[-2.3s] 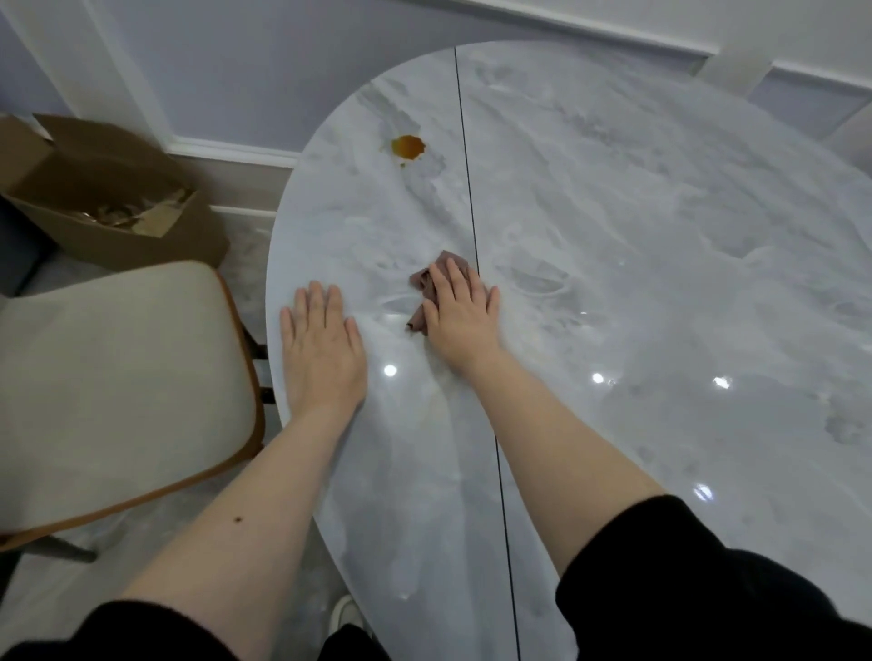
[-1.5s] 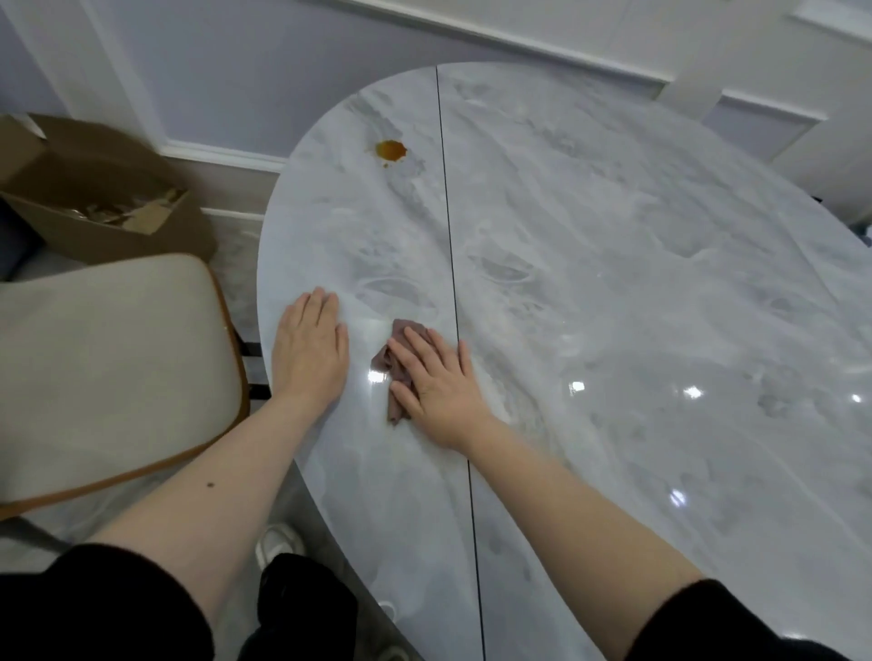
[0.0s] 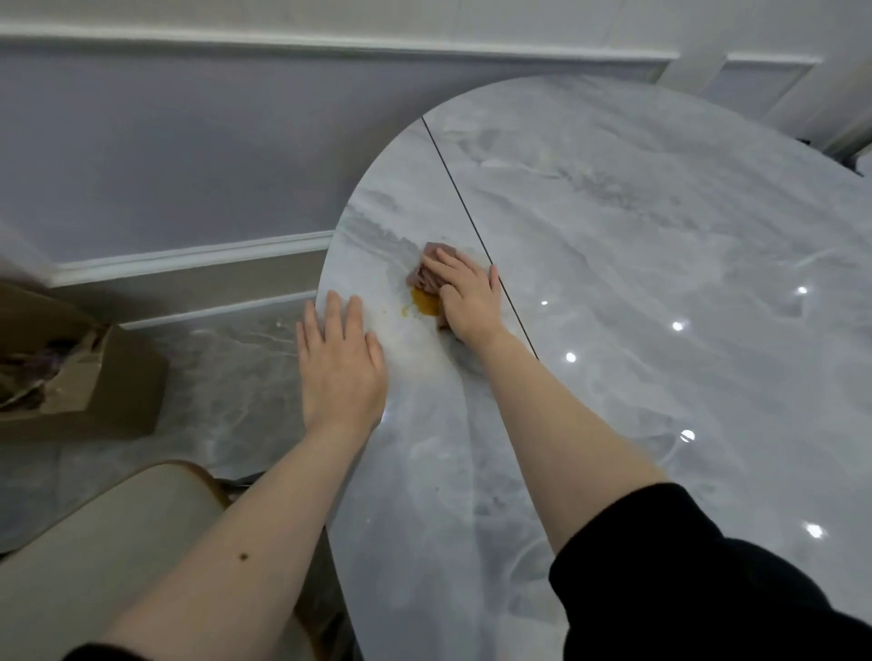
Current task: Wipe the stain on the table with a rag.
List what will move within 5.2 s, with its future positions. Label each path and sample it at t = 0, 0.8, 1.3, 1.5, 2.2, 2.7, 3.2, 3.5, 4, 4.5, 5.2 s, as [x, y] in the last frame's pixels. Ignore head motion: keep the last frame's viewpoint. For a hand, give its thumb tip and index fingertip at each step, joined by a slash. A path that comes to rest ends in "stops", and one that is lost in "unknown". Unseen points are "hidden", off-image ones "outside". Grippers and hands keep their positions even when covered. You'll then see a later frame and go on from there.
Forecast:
brown rag: [435, 275] [403, 282] [387, 347] [414, 431] [415, 439] [430, 485] [394, 468] [437, 384] [392, 271] [377, 444] [417, 507]
left hand: [367, 335]/[350, 299] [315, 324]/[306, 285] [311, 324]/[306, 287] [313, 354]/[313, 311] [313, 386]/[309, 333] [315, 385]/[310, 337] [308, 387]/[308, 335] [311, 387]/[309, 333] [315, 381]/[304, 330] [311, 375]/[308, 333] [315, 480]/[304, 424]
right hand: [447, 285]/[423, 258] [407, 293]/[410, 255] [408, 356]/[368, 336] [439, 441]/[396, 414] [443, 452]/[415, 412] [456, 500]/[429, 455] [418, 473]/[390, 440] [451, 364]/[442, 350] [403, 293]/[397, 275] [401, 461]/[382, 450] [445, 526]/[421, 508]

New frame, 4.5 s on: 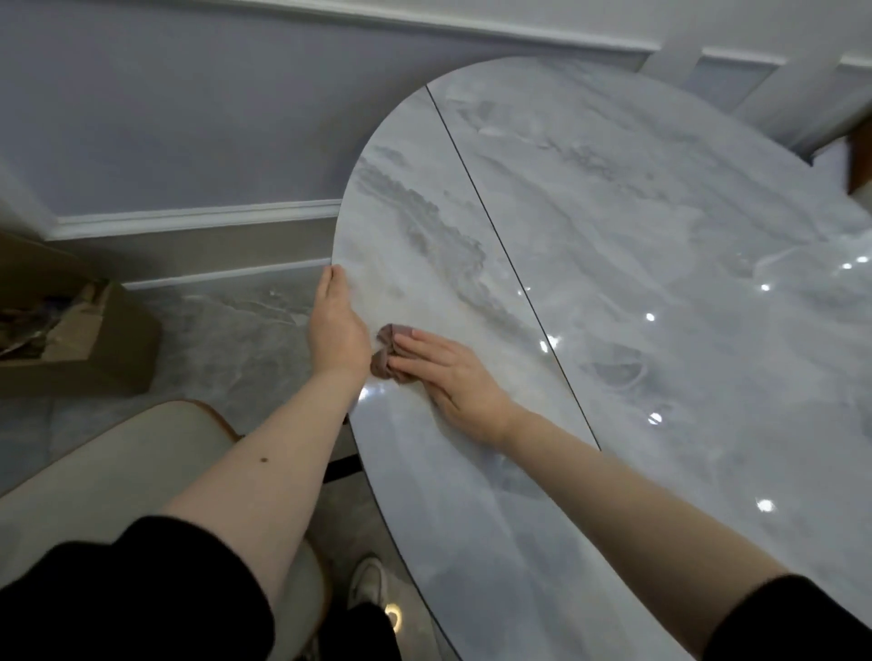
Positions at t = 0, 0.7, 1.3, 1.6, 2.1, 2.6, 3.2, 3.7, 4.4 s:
brown rag: [392, 353] [426, 405] [378, 317] [403, 451] [567, 433] [435, 373] [368, 381] [446, 579] [414, 551]
left hand: [333, 296]/[329, 262] [337, 383]/[328, 337] [339, 381]/[328, 347] [336, 387]/[331, 351] [345, 408]/[347, 368] [339, 391]/[340, 355] [342, 397]/[352, 369] [375, 472]/[376, 439] [373, 483]/[375, 444]
right hand: [414, 364]/[395, 362] [451, 417]/[428, 409] [404, 348]/[374, 324] [426, 467]/[404, 456] [587, 462]/[555, 434] [460, 408]/[438, 373] [402, 407]/[364, 373] [488, 606]/[443, 571] [436, 585]/[409, 541]

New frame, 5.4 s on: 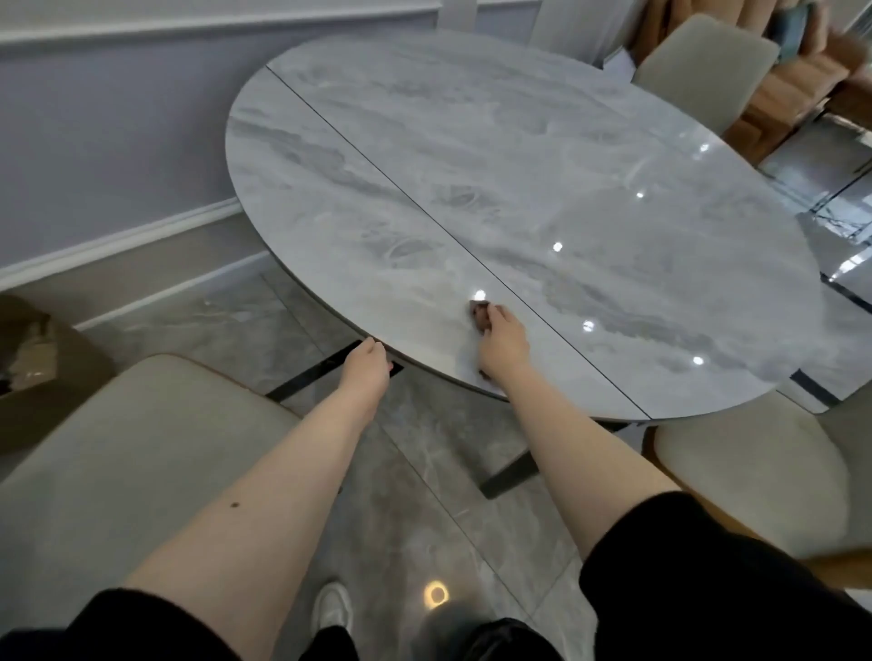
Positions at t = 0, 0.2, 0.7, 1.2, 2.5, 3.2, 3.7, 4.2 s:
brown rag: [482, 318] [442, 315] [466, 417] [450, 548] hidden hidden hidden hidden
left hand: [379, 342]/[398, 340] [381, 349]/[393, 344] [398, 361]/[408, 362] [405, 535]/[417, 534] unknown
right hand: [493, 339]/[481, 318] [460, 332]/[435, 319] [501, 421]/[460, 413] [458, 556]/[442, 500] unknown

